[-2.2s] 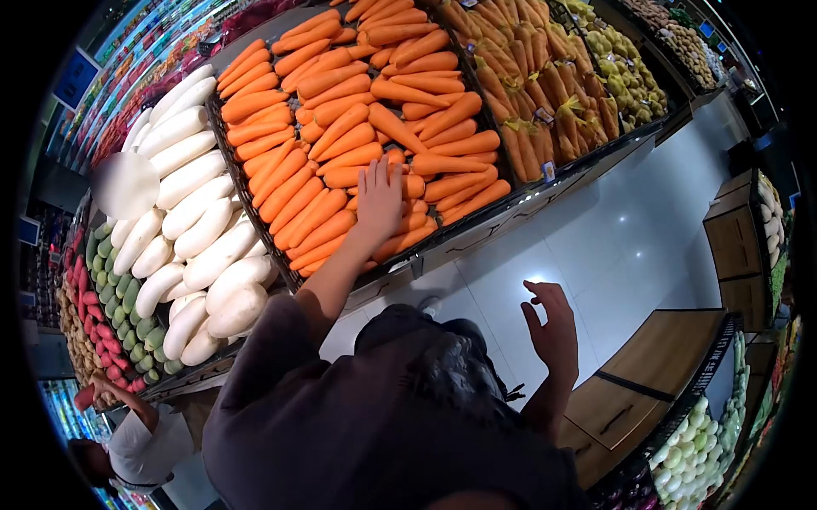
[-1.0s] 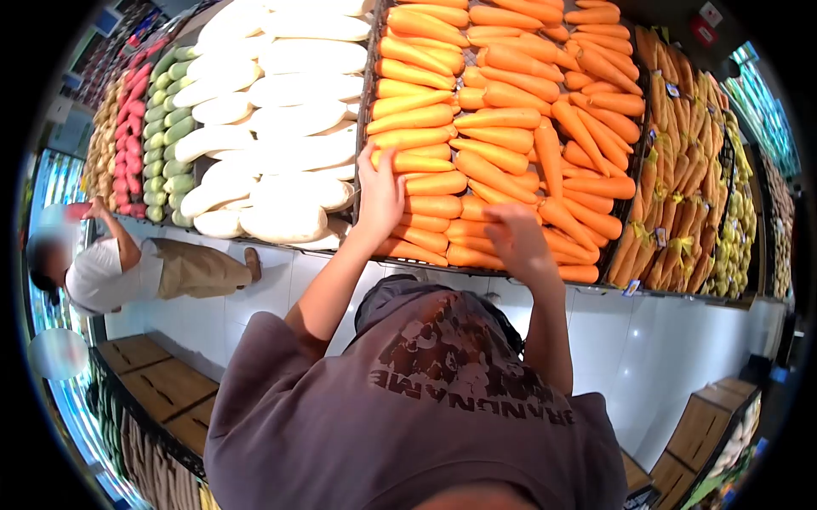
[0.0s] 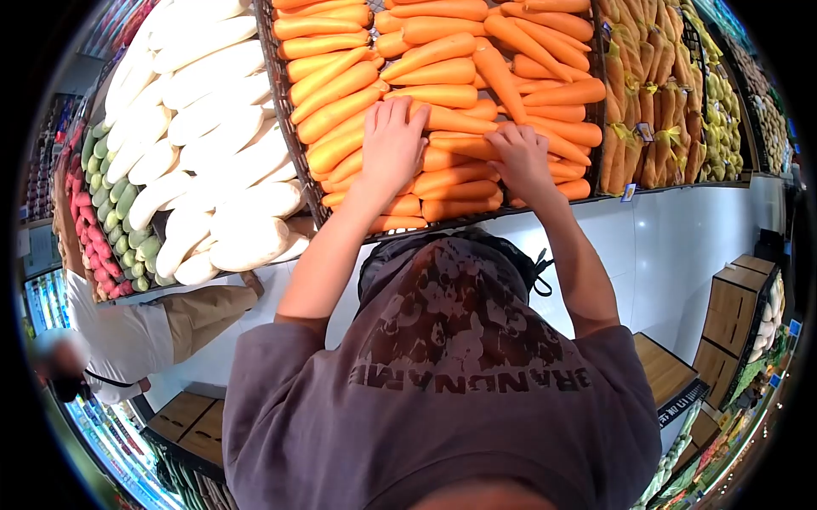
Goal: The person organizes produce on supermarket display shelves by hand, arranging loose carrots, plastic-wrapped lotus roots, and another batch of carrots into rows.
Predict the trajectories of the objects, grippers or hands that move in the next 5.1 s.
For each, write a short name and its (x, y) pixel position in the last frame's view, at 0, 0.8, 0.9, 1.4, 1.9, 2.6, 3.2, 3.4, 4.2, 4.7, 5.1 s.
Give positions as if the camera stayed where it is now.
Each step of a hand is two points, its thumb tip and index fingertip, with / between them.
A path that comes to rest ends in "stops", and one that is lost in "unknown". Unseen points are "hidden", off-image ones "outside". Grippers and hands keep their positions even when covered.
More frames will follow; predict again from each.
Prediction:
orange carrot: (453, 120) (460, 117) (468, 131) (417, 136) (385, 157) (409, 163) (463, 156) (469, 155) (488, 125) (456, 146) (448, 164)
thick orange carrot: (466, 148) (452, 157) (452, 159) (503, 178) (443, 188) (493, 147) (463, 181) stops
left hand: (422, 139)/(421, 104) (420, 130)/(426, 97) (423, 143)/(429, 110) (403, 167)/(381, 140) (381, 189)/(350, 170) (391, 194)/(368, 167) (434, 174)/(428, 143) (442, 167)/(440, 138) (476, 165)/(465, 138) (401, 184)/(397, 166) (406, 182)/(415, 156)
right hand: (494, 166)/(489, 138) (485, 180)/(474, 168) (486, 187)/(474, 171) (513, 190)/(519, 150) (453, 204)/(426, 176) (490, 154)/(510, 120) (487, 195)/(498, 163) (498, 193)/(512, 164) (485, 138)/(487, 113) (469, 154)/(450, 133) (478, 151)/(454, 141)

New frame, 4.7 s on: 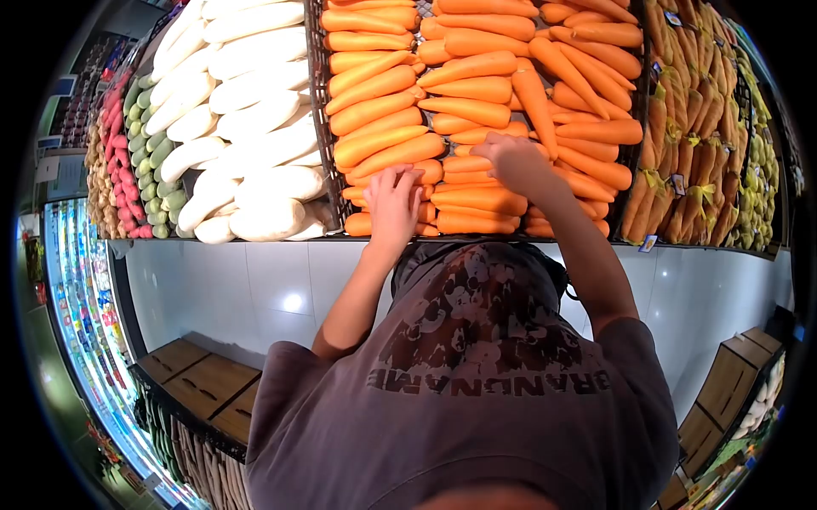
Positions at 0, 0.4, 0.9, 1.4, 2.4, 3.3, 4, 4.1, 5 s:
orange carrot: (483, 163) (472, 179) (460, 183) (477, 180) (503, 176) (485, 180) stops
long orange carrot: (534, 108) (534, 108) (534, 108) (534, 108) (534, 108) (550, 131) (490, 141) stops
orange carrot: (470, 68) (470, 68) (470, 68) (470, 68) (470, 68) (470, 68) (470, 68) (470, 68) (486, 83)
left hand: (419, 191)/(418, 173) (425, 191)/(437, 167) (411, 186)/(427, 170) (450, 189)/(457, 170) (498, 218)/(511, 169) (530, 150)/(538, 113) (472, 147)/(481, 129) (456, 133)/(463, 109) (452, 96)/(455, 76)
right hand: (492, 174)/(476, 150) (500, 173)/(478, 159) (476, 188)/(457, 170) (503, 188)/(494, 165) (557, 200)/(562, 170) (562, 200)/(571, 171) (499, 133)/(514, 109) (492, 129)/(510, 111) (489, 115)/(507, 101)

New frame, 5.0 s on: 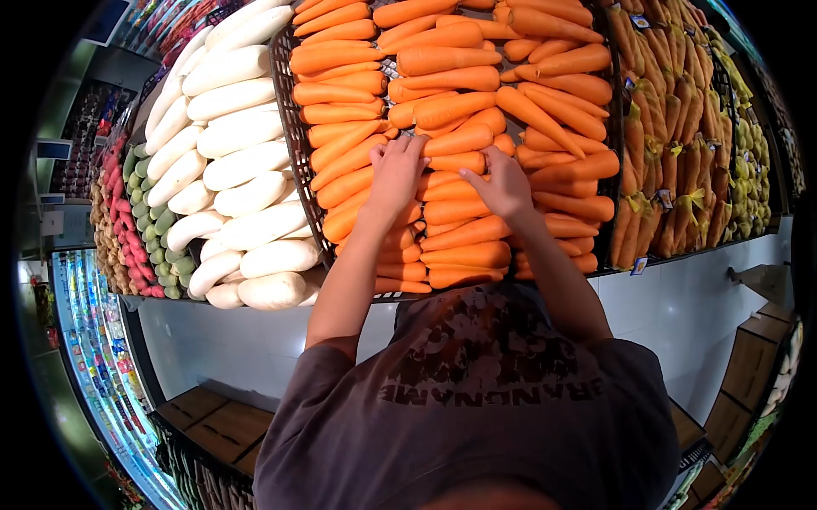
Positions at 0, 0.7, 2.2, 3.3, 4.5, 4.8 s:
orange carrot: (457, 140) (462, 144) (474, 148) (473, 156) stops
orange carrot: (453, 108) (453, 108) (453, 108) (439, 110) (467, 133) (461, 134)
left hand: (426, 160)/(426, 139) (426, 161)/(433, 145) (443, 153)/(452, 136) (407, 137)/(402, 107) (433, 153)/(430, 123) (434, 149)/(435, 121)
right hand: (463, 174)/(480, 155) (496, 172)/(499, 145) (493, 158)/(490, 133) (524, 124)/(520, 112) (517, 149)/(516, 129) (502, 154)/(499, 132)

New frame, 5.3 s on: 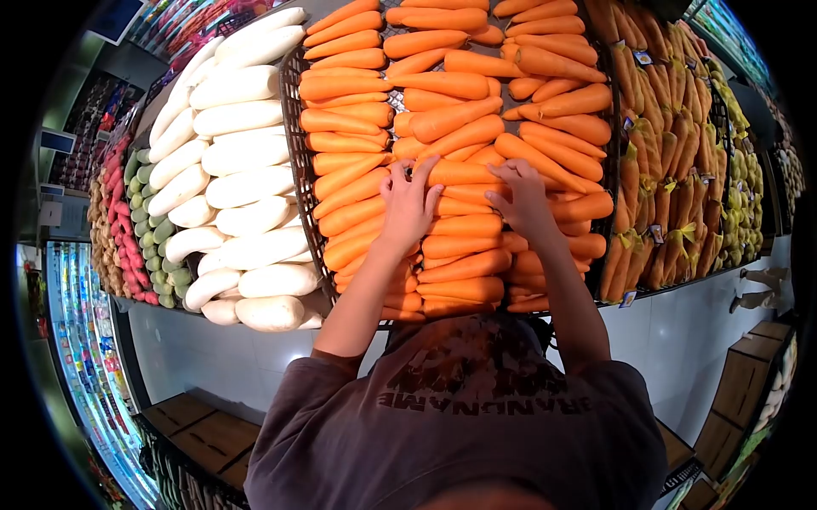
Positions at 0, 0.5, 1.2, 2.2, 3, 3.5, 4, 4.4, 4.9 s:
thick orange carrot: (454, 117) (454, 117) (446, 119) (435, 127) (466, 108) hidden hidden hidden hidden
orange carrot: (462, 136) (454, 142) (460, 136) (444, 150) (461, 128) hidden hidden hidden hidden
long tapered orange carrot: (539, 162) (539, 162) hidden hidden hidden (539, 162) (578, 151) (539, 132) (499, 119)
left hand: (440, 188)/(436, 158) (439, 182)/(428, 154) (435, 174)/(426, 151) (443, 181)/(407, 147) (437, 123)/(433, 103) (489, 160)/(495, 132) (537, 157)/(543, 129) (497, 146)/(503, 121) (451, 164)/(452, 137)
right hand: (489, 194)/(489, 170) (468, 151)/(464, 134) (483, 143)/(478, 119) (471, 161)/(469, 137) (486, 120)/(484, 93) (563, 175)/(559, 157) (601, 167)/(604, 147) (531, 151)/(534, 118) (488, 139)/(492, 108)

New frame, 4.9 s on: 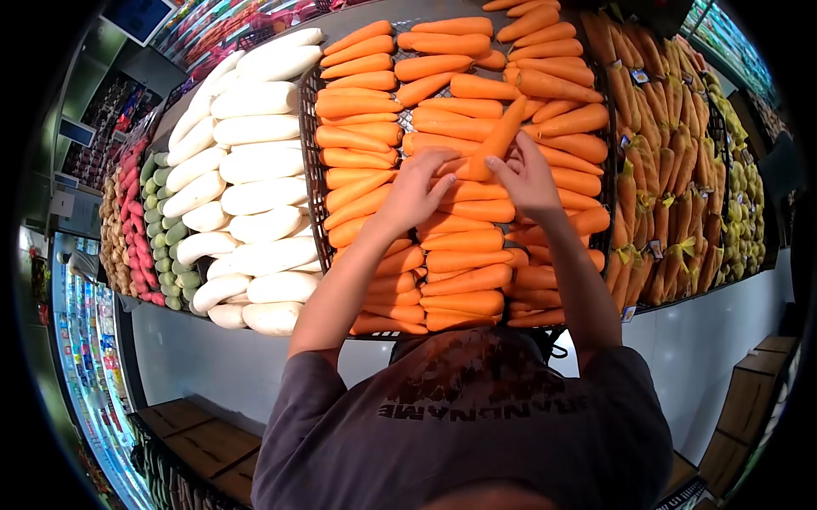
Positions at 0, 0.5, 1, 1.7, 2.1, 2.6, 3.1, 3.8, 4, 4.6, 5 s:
long tapered orange carrot: (498, 138) (447, 144) (457, 138) (457, 138) (457, 138) (457, 138) (457, 138) hidden hidden hidden hidden
orange carrot: (485, 88) (479, 87) (472, 66) (467, 114) (466, 134) (466, 134) (466, 134) hidden hidden hidden hidden
thick orange carrot: (431, 66) (431, 66) (431, 66) (431, 66) (431, 66) (441, 58) (472, 80) (465, 90) (487, 66) (484, 68) (467, 98)
left hand: (454, 180)/(455, 155) (425, 156)/(412, 127) (436, 108)/(423, 82) (439, 119)/(449, 101) (429, 96)/(430, 87) (410, 105)/(413, 82) (413, 102)/(413, 80) (417, 100)/(416, 81) (419, 99)/(415, 81) (424, 95)/(421, 78) (417, 97)/(418, 78)
right hand: (488, 156)/(492, 128) (471, 112)/(458, 93) (458, 82)/(459, 67) (486, 94)/(483, 80) (474, 98)/(474, 82) (463, 66)/(477, 26) (473, 80)/(483, 61) (479, 93)/(477, 70) (498, 77)/(498, 54) (497, 80)/(501, 59) (482, 96)/(481, 78)

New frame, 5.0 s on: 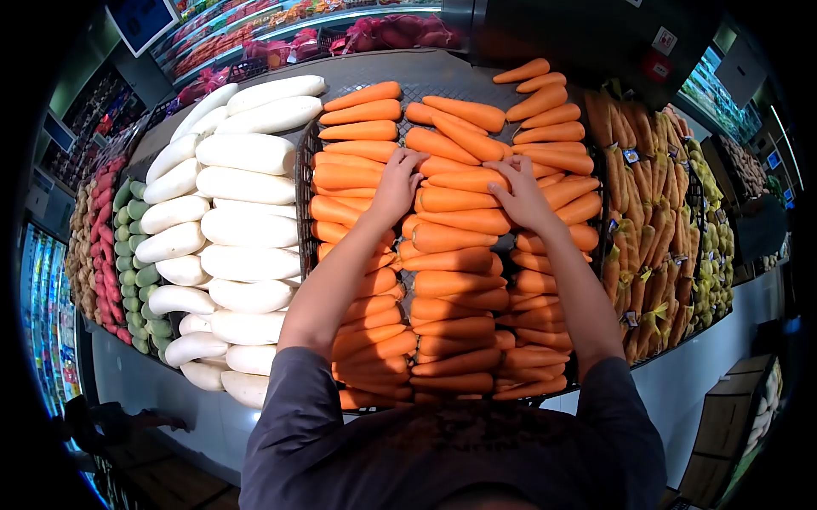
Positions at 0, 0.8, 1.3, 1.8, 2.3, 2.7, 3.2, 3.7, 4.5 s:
orange carrot: (471, 139) (464, 136) (460, 152) (470, 104) (441, 161) (456, 159) stops
orange carrot: (467, 112) (467, 112) (467, 112) (467, 112) (467, 112) (467, 112) (460, 109) (464, 139) (468, 142)
left hand: (421, 176)/(426, 156) (422, 147)/(421, 124) (413, 152)/(423, 128) (419, 154)/(424, 126) (413, 142)/(417, 123) (435, 141)/(422, 126) (431, 143)/(417, 121) (431, 116)/(434, 108) (486, 104)/(484, 90)
right hand: (490, 185)/(490, 164) (478, 150)/(481, 127) (482, 161)/(472, 138) (465, 117)/(462, 80) (458, 170)/(448, 150) (473, 161)/(470, 146) (479, 124)/(479, 102) (485, 147)/(475, 125) (539, 102)/(538, 87)

